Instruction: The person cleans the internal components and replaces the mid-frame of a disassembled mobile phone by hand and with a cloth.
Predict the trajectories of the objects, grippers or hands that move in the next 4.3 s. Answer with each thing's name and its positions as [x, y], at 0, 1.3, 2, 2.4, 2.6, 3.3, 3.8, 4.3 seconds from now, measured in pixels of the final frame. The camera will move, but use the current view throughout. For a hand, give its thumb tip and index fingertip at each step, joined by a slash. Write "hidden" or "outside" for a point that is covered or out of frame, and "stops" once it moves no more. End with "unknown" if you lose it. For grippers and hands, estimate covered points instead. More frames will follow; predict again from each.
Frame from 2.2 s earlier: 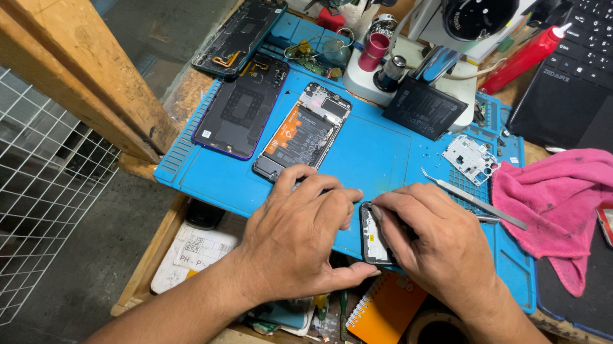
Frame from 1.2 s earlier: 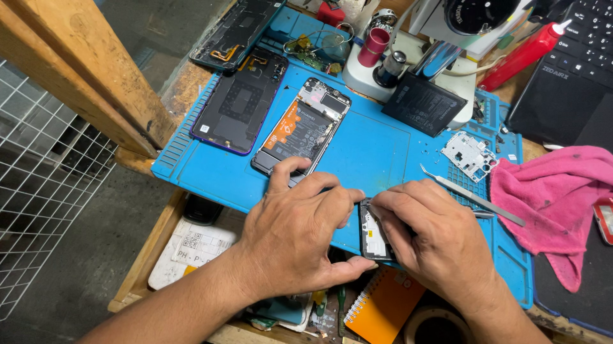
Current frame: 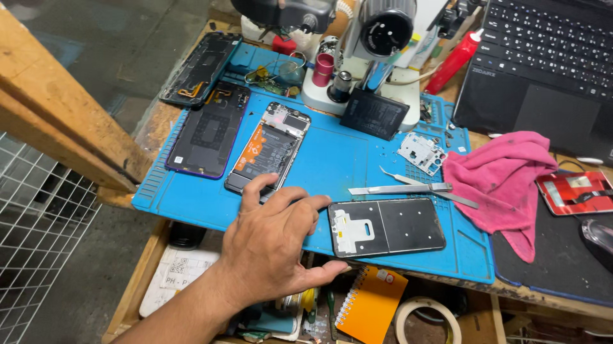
black phone mid-frame with white patch: [387, 226] [387, 228] [381, 230] [361, 231] [358, 232] [376, 227] [361, 178] [314, 153]
silver utility knife: [400, 189] [400, 189] [366, 195] [349, 198] hidden hidden hidden [434, 164]
left hand: [342, 271]/[326, 198] [343, 269]/[325, 200] [343, 270]/[320, 201] [341, 269]/[321, 200] [340, 270]/[320, 202] [342, 266]/[318, 200] [406, 261]/[441, 239] [327, 200]/[306, 100]
right hand: [565, 118]/[574, 106] [494, 139]/[508, 121] [403, 181]/[401, 173] [361, 208]/[357, 195] [350, 213]/[352, 202] [362, 267]/[361, 202] [376, 146]/[363, 169] [358, 186]/[350, 172]

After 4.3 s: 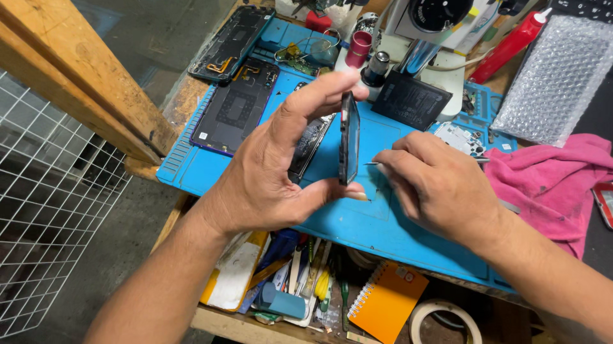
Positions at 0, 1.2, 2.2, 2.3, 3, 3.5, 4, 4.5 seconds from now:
black phone mid-frame with white patch: [350, 139] [342, 128] [339, 181] [341, 183] [343, 177] [344, 184] [335, 125] [337, 131]
silver utility knife: [479, 161] hidden [470, 170] [474, 173] [471, 175] [471, 170] stops
left hand: [357, 191]/[347, 78] [358, 182]/[336, 76] [352, 224]/[346, 156] [353, 228]/[346, 162] [357, 231]/[350, 177] [358, 237]/[351, 197] [353, 184]/[321, 75] [356, 187]/[326, 81]
right hand: [388, 179]/[381, 163] [378, 185]/[370, 170] [370, 179]/[368, 167] [372, 173]/[373, 163] [373, 178]/[372, 165] [374, 184]/[370, 168] [373, 173]/[372, 159] [372, 179]/[371, 166]

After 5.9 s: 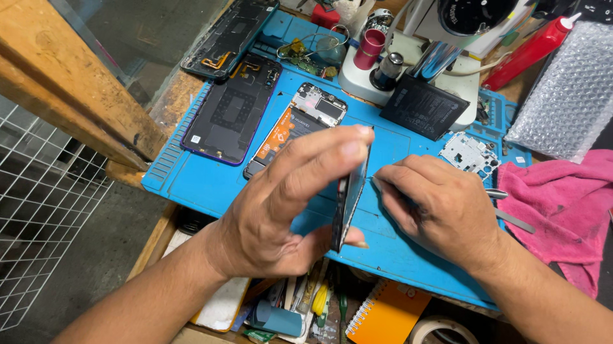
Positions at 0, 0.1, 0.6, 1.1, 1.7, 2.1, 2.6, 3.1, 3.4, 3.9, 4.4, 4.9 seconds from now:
black phone mid-frame with white patch: [352, 189] [353, 194] [353, 205] [353, 207] [355, 200] [361, 231] stops
left hand: [365, 239]/[355, 149] [366, 244]/[358, 163] [357, 243]/[359, 188] [352, 238]/[361, 195] [363, 253]/[364, 210] [349, 286]/[369, 290] [343, 289]/[359, 293] stops

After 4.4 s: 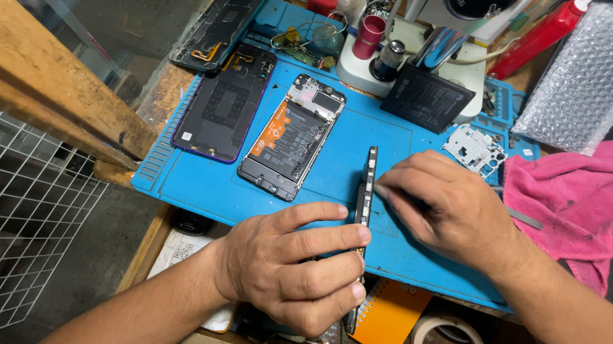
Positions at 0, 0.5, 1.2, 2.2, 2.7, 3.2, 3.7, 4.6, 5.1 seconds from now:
black phone mid-frame with white patch: [361, 234] [362, 234] [362, 232] [360, 231] [388, 255] [375, 229] [378, 222] [384, 225] [383, 226]
pink cloth: [562, 201] [562, 201] [562, 201] [562, 201] [562, 201] outside [577, 210] [446, 272] [601, 304]
silver utility knife: [496, 189] [504, 194] [501, 193] [504, 208] [444, 181] stops
left hand: [342, 288]/[355, 296] [341, 289]/[355, 294] [341, 288]/[356, 293] [338, 287]/[352, 291] [390, 314]/[365, 212] [354, 269]/[363, 159] [333, 253]/[364, 195] [332, 259]/[369, 220] [329, 257]/[371, 224]
right hand: [382, 197]/[383, 183] [386, 186]/[387, 174] [382, 186]/[383, 170] [389, 215]/[388, 198] [603, 135]/outside outside unknown

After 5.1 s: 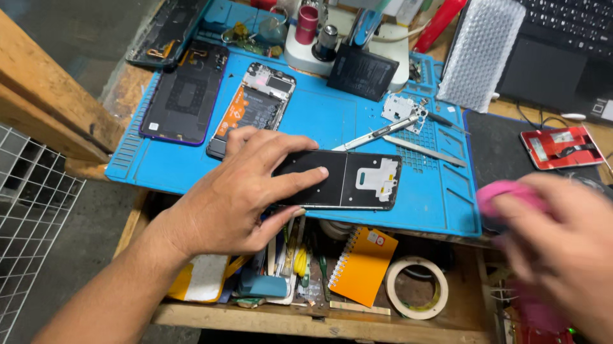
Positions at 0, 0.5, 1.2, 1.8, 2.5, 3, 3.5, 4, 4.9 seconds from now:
black phone mid-frame with white patch: [337, 180] [330, 193] [330, 224] [337, 225] [334, 227] [334, 221] [365, 220] [352, 211] [348, 212]
pink cloth: [517, 225] [492, 234] [409, 221] [395, 198] [389, 193] [484, 277] [472, 230] [417, 203] [360, 178]
left hand: [296, 216]/[326, 177] [304, 230]/[314, 172] [347, 272]/[341, 211] [347, 267]/[343, 209] [345, 265]/[342, 207] [338, 261]/[349, 206] [346, 252]/[374, 206] [357, 240]/[374, 213] [354, 237]/[368, 211]
right hand: [491, 240]/[485, 208] [486, 224]/[493, 190] [433, 264]/[399, 221] [416, 230]/[380, 194] [410, 222]/[370, 186] [490, 262]/[448, 244] [484, 246]/[454, 215] [444, 231]/[399, 205] [400, 207]/[366, 185]

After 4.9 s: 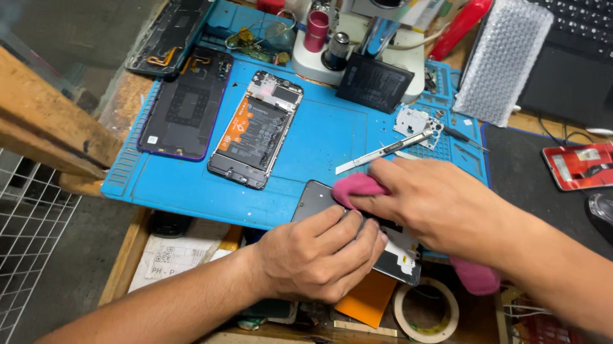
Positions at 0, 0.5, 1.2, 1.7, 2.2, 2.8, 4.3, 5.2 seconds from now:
black phone mid-frame with white patch: [356, 232] [356, 231] [357, 231] [364, 238] [388, 247] [396, 205] [358, 202] [358, 203]
pink cloth: [369, 193] [407, 211] [352, 178] [587, 195] [539, 170] stops
silver utility knife: [385, 151] [385, 151] [385, 151] [385, 151] hidden hidden [448, 166] [448, 167]
left hand: [362, 259]/[378, 233] [362, 256]/[375, 230] [359, 258]/[377, 235] [355, 278]/[356, 207] [372, 286]/[363, 217] [371, 256]/[350, 177] [339, 239]/[318, 181] [338, 241]/[315, 182]
right hand: [411, 224]/[375, 199] [432, 233]/[381, 200] [399, 213]/[350, 190] [538, 192]/[535, 156] [386, 162]/[358, 145] [414, 146]/[404, 130] [349, 192]/[357, 182] [348, 195]/[360, 186]

